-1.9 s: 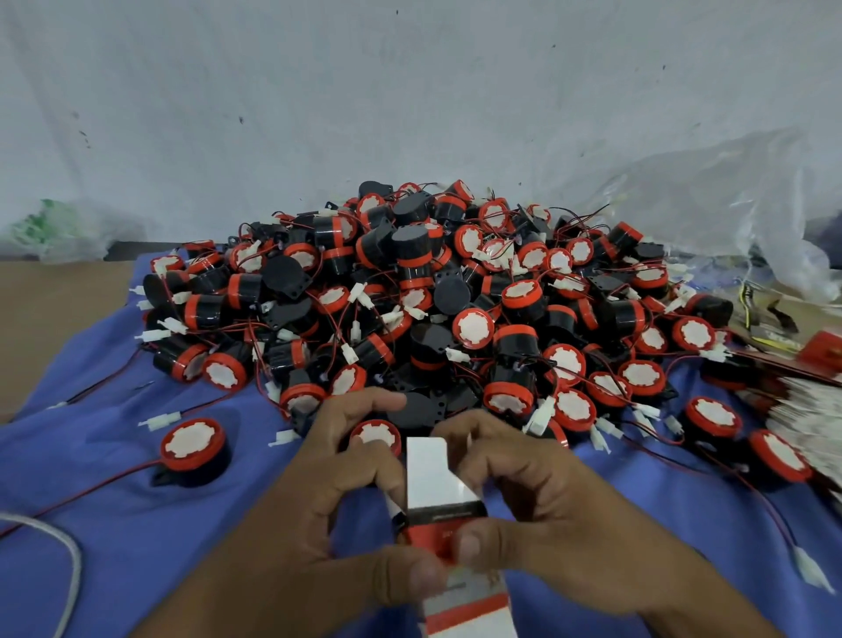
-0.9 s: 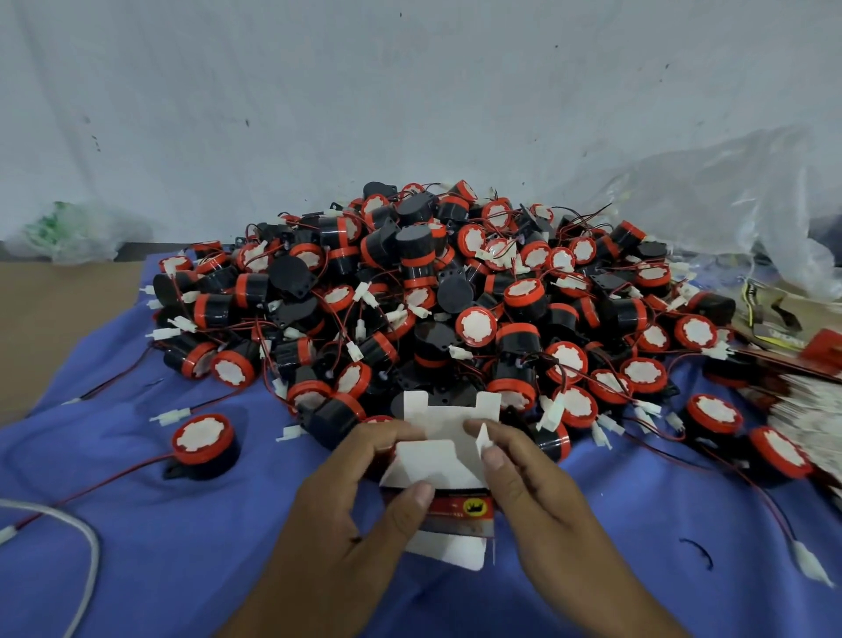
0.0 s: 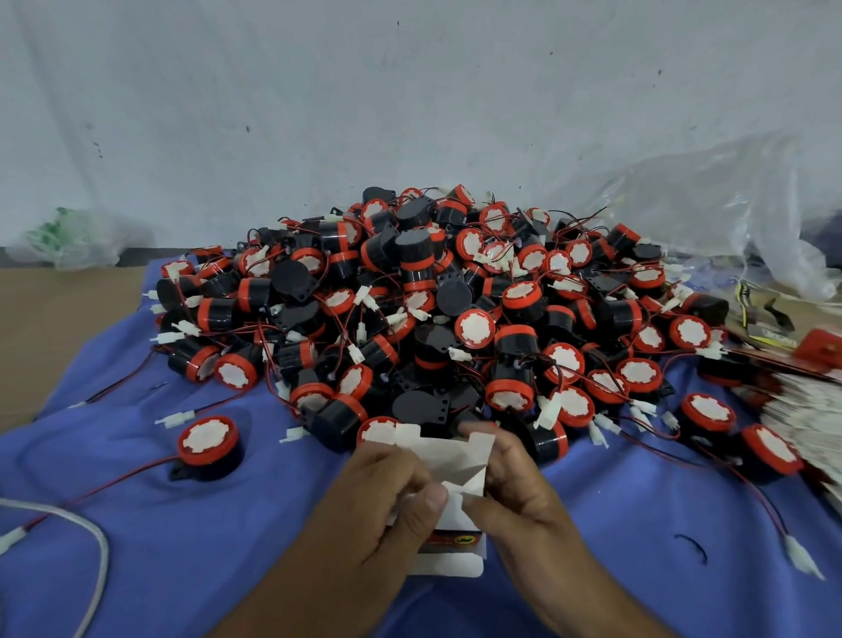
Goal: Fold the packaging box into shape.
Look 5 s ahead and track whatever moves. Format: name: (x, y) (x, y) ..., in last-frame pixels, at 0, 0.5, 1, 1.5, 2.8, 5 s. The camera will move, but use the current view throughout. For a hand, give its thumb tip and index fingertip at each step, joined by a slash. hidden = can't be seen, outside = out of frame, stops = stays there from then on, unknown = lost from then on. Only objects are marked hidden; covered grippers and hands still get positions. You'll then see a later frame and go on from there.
red and white packaging box: (443, 500) (435, 507) (434, 514) (437, 519) (442, 518) (463, 496)
left hand: (445, 493)/(441, 501) (436, 485)/(401, 450) (415, 466)/(434, 419) (429, 497)/(429, 440) (476, 535)/(464, 455) (475, 492)/(468, 400)
right hand: (452, 496)/(453, 418) (456, 512)/(441, 441) (448, 482)/(448, 472) (448, 493)/(424, 441) (442, 507)/(435, 455) (439, 525)/(464, 381)

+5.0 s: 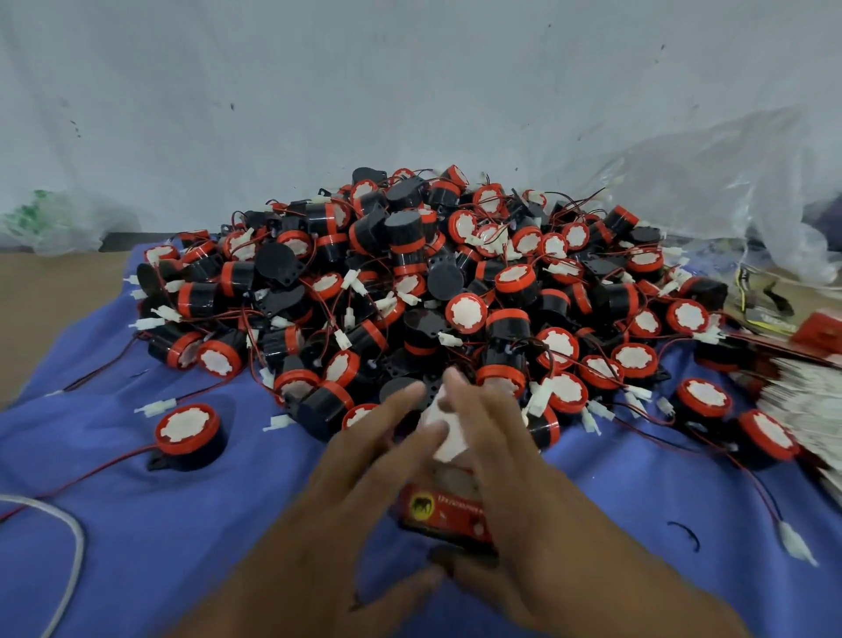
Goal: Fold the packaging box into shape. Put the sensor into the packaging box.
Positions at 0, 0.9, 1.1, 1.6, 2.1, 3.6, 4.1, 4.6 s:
red and white packaging box: (445, 487) (434, 515) (439, 511) (429, 505) (437, 471) (425, 516) (405, 509) (404, 506)
black and red wired sensor: (541, 429) (541, 429) (541, 416) (660, 420) (401, 564) (427, 552) hidden hidden
left hand: (458, 482)/(452, 385) (426, 573)/(423, 476) (432, 576)/(422, 481) (428, 560)/(414, 466) (392, 519)/(410, 502) (435, 522)/(436, 527) (403, 500)/(392, 485) (387, 529)/(373, 472)
right hand: (421, 515)/(444, 366) (474, 509)/(488, 505) (505, 413)/(533, 397) (664, 404)/(610, 412) (389, 594)/(393, 545) (406, 502)/(387, 464) (401, 481)/(421, 496) (378, 571)/(377, 543)

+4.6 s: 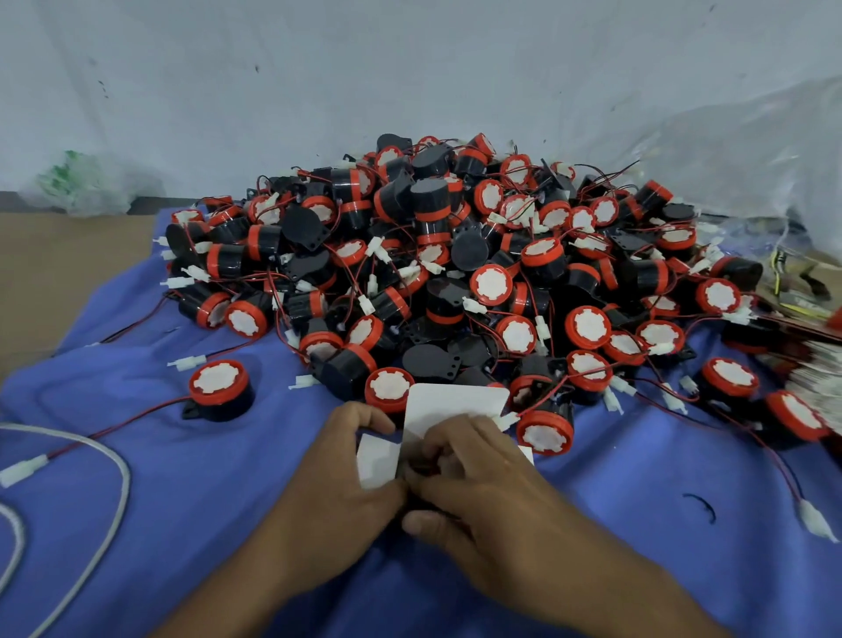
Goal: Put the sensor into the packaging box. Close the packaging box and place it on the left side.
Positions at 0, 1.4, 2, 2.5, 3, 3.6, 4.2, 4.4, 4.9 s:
red and white packaging box: (428, 460) (454, 463) (458, 468) (454, 480) (445, 476) (441, 473) (447, 469) (440, 465) (440, 445)
left hand: (410, 481)/(397, 429) (442, 469)/(447, 439) (428, 495)/(448, 444) (426, 478)/(447, 431) (416, 483)/(444, 442) (420, 460)/(444, 429) (428, 469)/(441, 437) (427, 466)/(448, 433) (431, 447)/(429, 388)
right hand: (403, 516)/(401, 493) (481, 452)/(464, 449) (476, 483)/(459, 420) (476, 466)/(454, 428) (468, 465)/(448, 433) (464, 462)/(444, 433) (460, 459)/(445, 429) (460, 456)/(445, 431) (459, 456)/(446, 407)

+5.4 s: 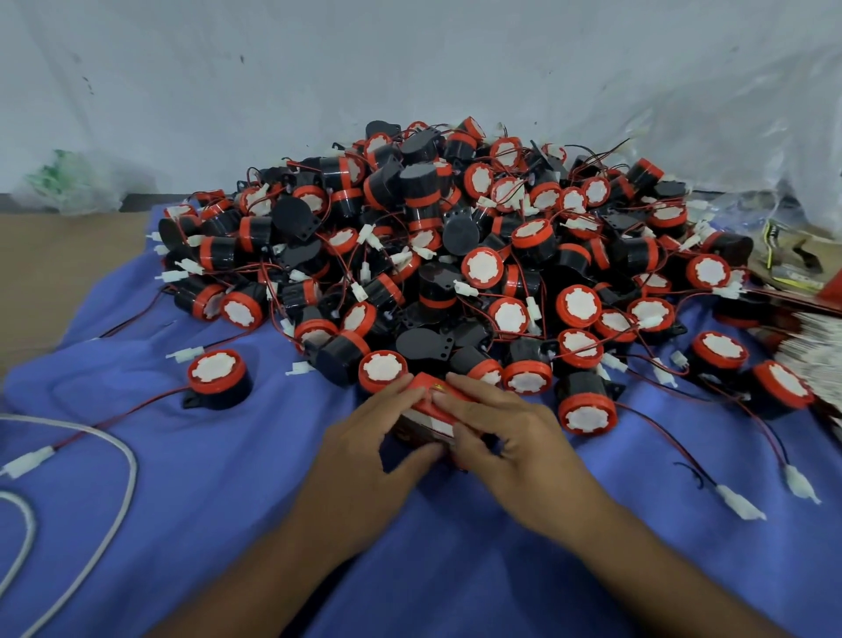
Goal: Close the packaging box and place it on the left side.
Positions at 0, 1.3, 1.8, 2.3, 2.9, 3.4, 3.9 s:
red and white packaging box: (432, 414) (433, 423) (441, 435) (444, 434) (444, 437) (445, 422) (445, 425)
left hand: (439, 443)/(422, 376) (433, 445)/(433, 438) (440, 441)/(450, 391) (434, 441)/(440, 395) (420, 423)/(440, 416) (425, 423)/(441, 400) (430, 427)/(446, 398)
right hand: (455, 423)/(433, 386) (455, 439)/(436, 403) (459, 426)/(443, 405) (457, 449)/(444, 408) (467, 440)/(454, 418) (472, 428)/(481, 430) (471, 441)/(469, 432)

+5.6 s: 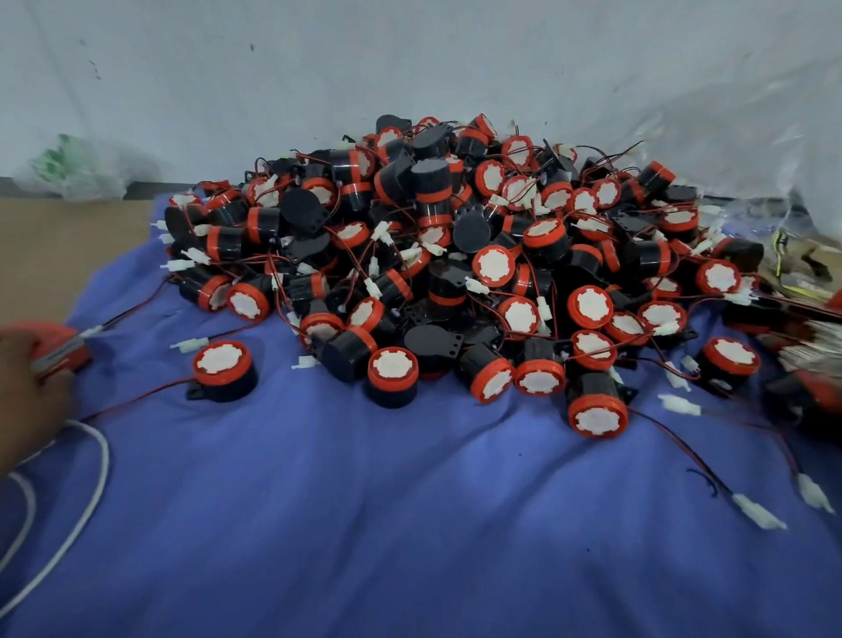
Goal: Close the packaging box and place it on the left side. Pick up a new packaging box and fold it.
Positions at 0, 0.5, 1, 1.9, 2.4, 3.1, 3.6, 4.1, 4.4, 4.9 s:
red and white packaging box: hidden hidden hidden hidden (700, 376) (705, 375) (471, 374) (502, 399) (514, 362) (475, 393)

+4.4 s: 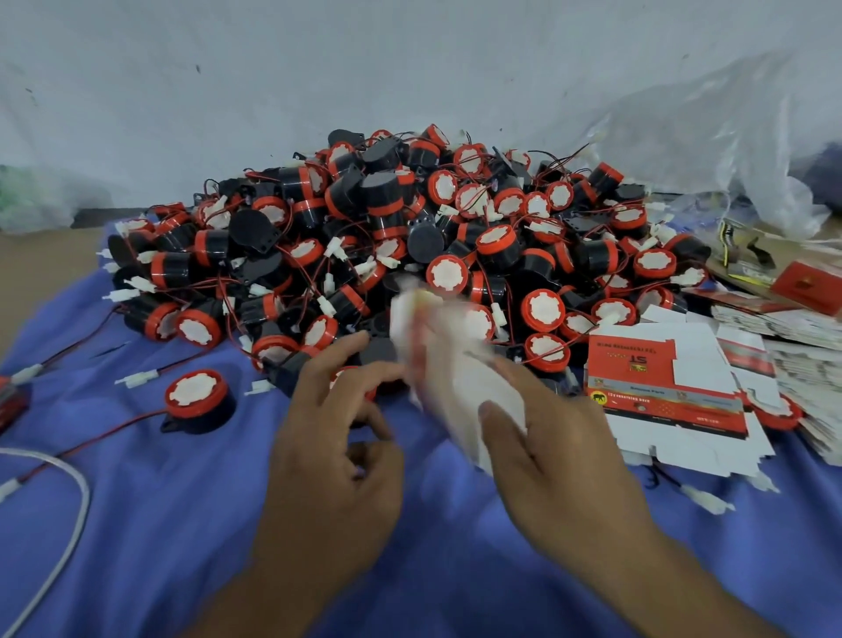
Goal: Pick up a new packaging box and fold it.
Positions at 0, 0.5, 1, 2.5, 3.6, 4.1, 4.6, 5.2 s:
red and white packaging box: (454, 375) (413, 411) (417, 409) (413, 405) (415, 470) (442, 478) (393, 405) (445, 394)
left hand: (386, 425)/(415, 370) (420, 415)/(360, 329) (380, 411)/(348, 357) (400, 432)/(381, 340) (400, 439)/(437, 398) (427, 431)/(458, 395) (393, 412)/(379, 382) (445, 441)/(435, 360)
right hand: (490, 405)/(464, 352) (451, 406)/(430, 392) (452, 387)/(443, 383) (435, 375)/(406, 343) (434, 462)/(411, 405) (436, 427)/(421, 395) (448, 376)/(414, 361) (483, 367)/(461, 320)

